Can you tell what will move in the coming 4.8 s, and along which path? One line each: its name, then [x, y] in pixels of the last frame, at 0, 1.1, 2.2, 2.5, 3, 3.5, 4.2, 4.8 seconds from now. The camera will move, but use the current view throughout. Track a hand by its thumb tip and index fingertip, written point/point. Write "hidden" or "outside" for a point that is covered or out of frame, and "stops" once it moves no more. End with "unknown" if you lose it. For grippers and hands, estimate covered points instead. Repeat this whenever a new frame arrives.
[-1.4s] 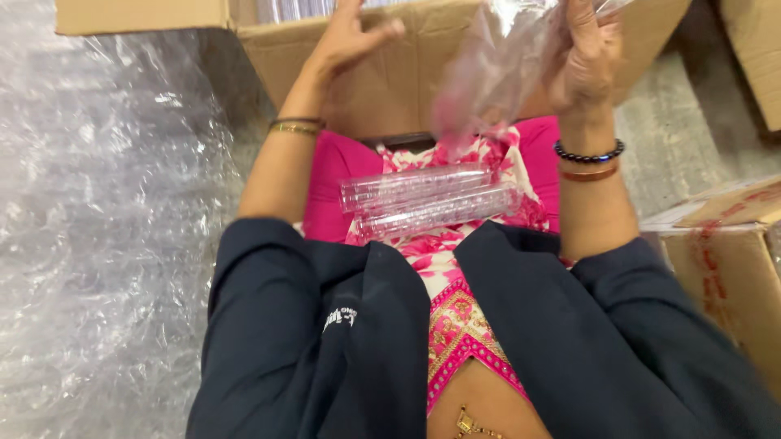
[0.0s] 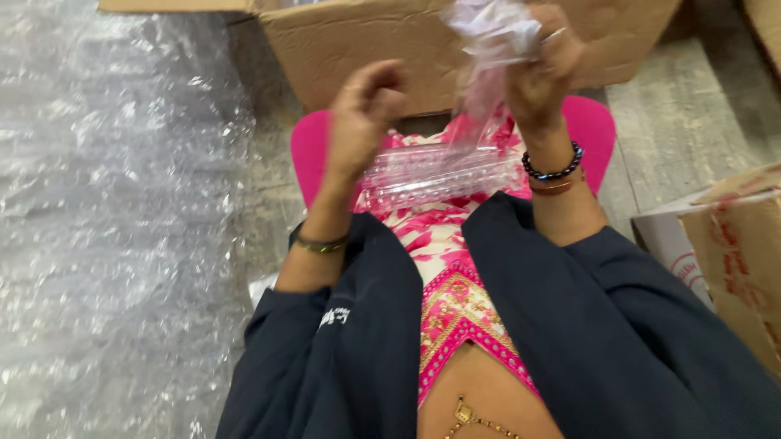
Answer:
clear plastic bag: [488, 67] [239, 295] [300, 180] outside [329, 176] [352, 126] [421, 134] [252, 139]
clear plastic bag: hidden [496, 55] [501, 77] stops
left hand: [398, 98]/[390, 72] [248, 146]/[252, 153] [185, 166]/[200, 178] [65, 219]/[60, 206] [352, 152]/[344, 174] [324, 175]/[318, 164] [475, 198]/[499, 169] [217, 173]/[182, 130]
right hand: [524, 32]/[527, 25] [485, 66]/[488, 62] [421, 142]/[418, 127] [404, 112]/[394, 92] [398, 114]/[402, 113] [455, 83]/[453, 80] [359, 110]/[341, 90] [482, 137]/[474, 120]

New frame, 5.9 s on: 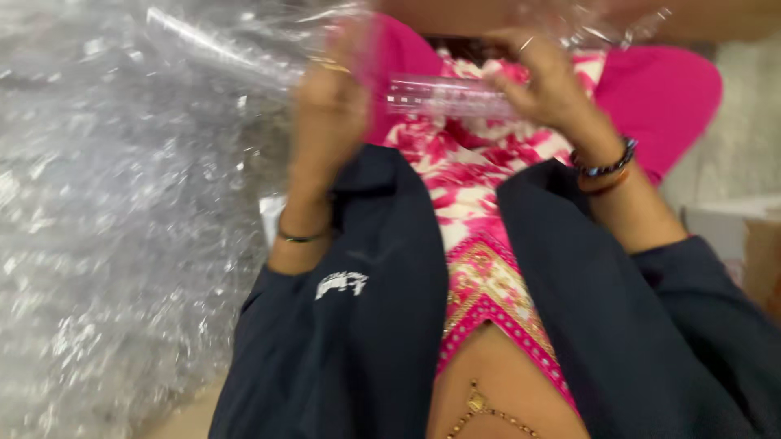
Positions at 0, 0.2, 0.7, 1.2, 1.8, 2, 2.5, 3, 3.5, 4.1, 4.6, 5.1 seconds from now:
clear plastic bag: [269, 55] [320, 65] [308, 48] [364, 18] [527, 86] [534, 82] [529, 83] [457, 16] [252, 39] [326, 98] [332, 80] [335, 54]
stack of clear plastic cups: [232, 55] [334, 91] [331, 79] [332, 23] [526, 83] [533, 79] [536, 64] outside [255, 79] [283, 136] [271, 113] [296, 80]
stack of clear plastic cups: [454, 98] [474, 103] [494, 44] [496, 40] [539, 71] [548, 67] [544, 57] [498, 19] [264, 41] [297, 104] [294, 88] [311, 55]
stack of clear plastic cups: hidden hidden hidden hidden hidden hidden outside outside outside [457, 114] [355, 80] [354, 40]
left hand: [353, 91]/[353, 29] [276, 77]/[251, 5] [262, 36]/outside [413, 1]/outside [565, 175]/[627, 149] [562, 157]/[623, 123] [515, 128]/[571, 86] [378, 1]/outside outside [419, 95]/[448, 35] [429, 77]/[433, 13] [446, 80]/[448, 6]
right hand: [487, 88]/[490, 51] [545, 121]/[547, 85] [555, 109]/[579, 64] [550, 108]/[575, 47] [572, 149]/[598, 117] [668, 104]/[693, 77] outside outside [602, 69]/[579, 10] [538, 158]/[518, 103] [431, 111]/[436, 86] [457, 42]/[441, 37]

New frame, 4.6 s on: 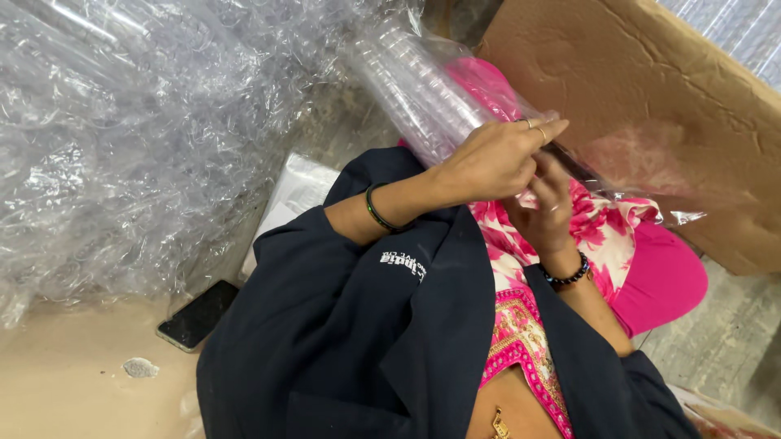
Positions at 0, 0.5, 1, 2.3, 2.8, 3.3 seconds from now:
clear plastic bag: [445, 104] [460, 84] [459, 90] [453, 34] outside outside
stack of clear plastic cups: [403, 104] [436, 95] [434, 101] hidden hidden hidden
stack of clear plastic cups: [421, 91] [452, 78] [448, 86] hidden hidden hidden
stack of clear plastic cups: [464, 116] [484, 85] [484, 85] hidden hidden hidden
left hand: [527, 157]/[566, 113] [541, 169]/[588, 119] [535, 153]/[576, 89] [501, 79]/[490, 24] outside outside
right hand: [504, 181]/[532, 168] [562, 144]/[546, 130] [517, 137]/[531, 115] [518, 51]/[523, 44] [589, 60]/[602, 50] [564, 115]/[564, 111]

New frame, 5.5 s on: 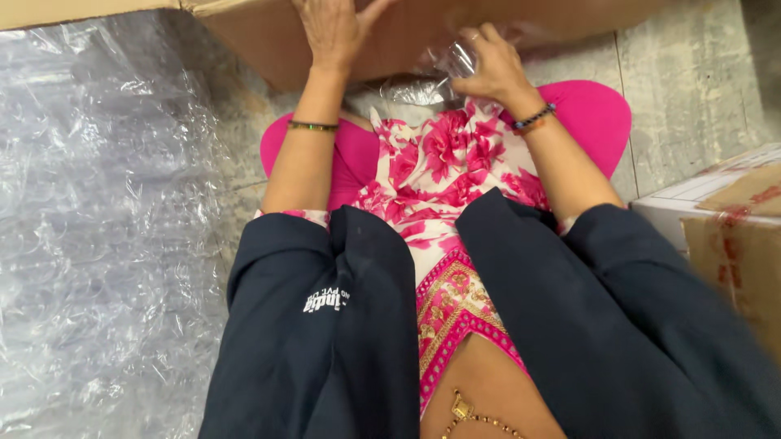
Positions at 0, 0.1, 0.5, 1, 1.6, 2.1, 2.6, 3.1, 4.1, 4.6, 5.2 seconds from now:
clear plastic bag: [442, 67] [473, 76] [579, 160] [471, 92] [412, 129] [368, 160] [401, 131] [422, 119] [417, 100] [347, 89] [288, 83]
large open cardboard box: hidden [439, 38] outside stops
right hand: [450, 82]/[453, 26] [460, 93]/[467, 40] [670, 177]/[634, 119] [611, 82]/[594, 72] [460, 131]/[473, 76] [383, 159]/[374, 120] [426, 139]/[430, 86] [478, 103]/[502, 56] [423, 132]/[451, 59] outside outside

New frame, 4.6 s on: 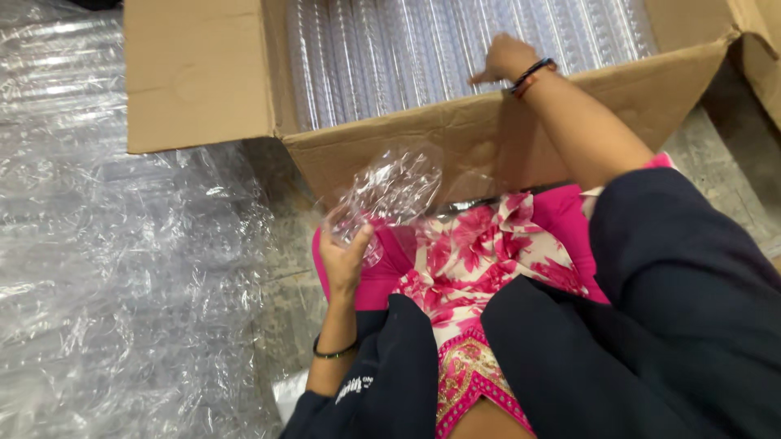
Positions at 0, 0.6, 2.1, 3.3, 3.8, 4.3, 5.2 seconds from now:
clear plastic bag: [388, 195] [346, 192] [332, 227] [336, 236] [324, 226] [359, 228] [388, 209]
long stack of clear plastic cups: hidden [485, 5] [449, 182] [466, 202] [459, 190] [470, 169] [484, 187]
left hand: [368, 229]/[346, 209] [332, 215]/[294, 188] [369, 270]/[370, 251] [390, 282]/[363, 241] [389, 264]/[354, 232] [443, 254]/[418, 218] [375, 219]/[359, 178]
right hand: [456, 81]/[499, 32] [477, 28]/outside [568, 107]/[569, 103] [550, 158]/[615, 118] [516, 187]/[615, 143] [474, 187]/[474, 154] [514, 258]/[517, 206]

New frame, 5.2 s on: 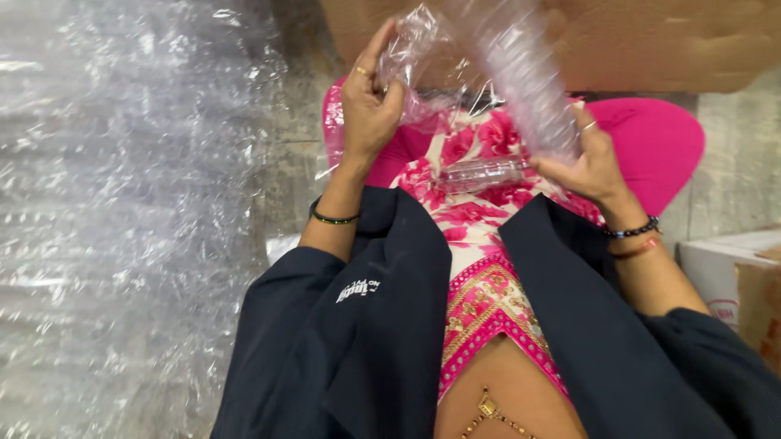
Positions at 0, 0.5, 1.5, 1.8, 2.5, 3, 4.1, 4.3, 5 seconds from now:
clear plastic bag: [409, 73] [337, 127] [343, 76] [319, 38] [321, 26] [303, 33] [288, 10] [313, 18] [318, 69]
long stack of clear plastic cups: [525, 73] [429, 137] [375, 80] [349, 68] [348, 38] [332, 57] [314, 29] [308, 23] [340, 57]
left hand: [393, 83]/[384, 22] [439, 156]/[473, 110] [359, 156]/[358, 132] [388, 159]/[336, 140] [403, 118]/[405, 101] [382, 159]/[339, 155] [321, 29]/[311, 27] [369, 100]/[360, 96] [340, 152]/[330, 159]
right hand: [532, 163]/[554, 105] [491, 160]/[457, 156] [394, 135]/[401, 67] [394, 138]/[389, 93] [389, 106]/[381, 95] [375, 140]/[375, 70] [362, 99]/[349, 48] [365, 101]/[353, 27] [390, 112]/[377, 66]

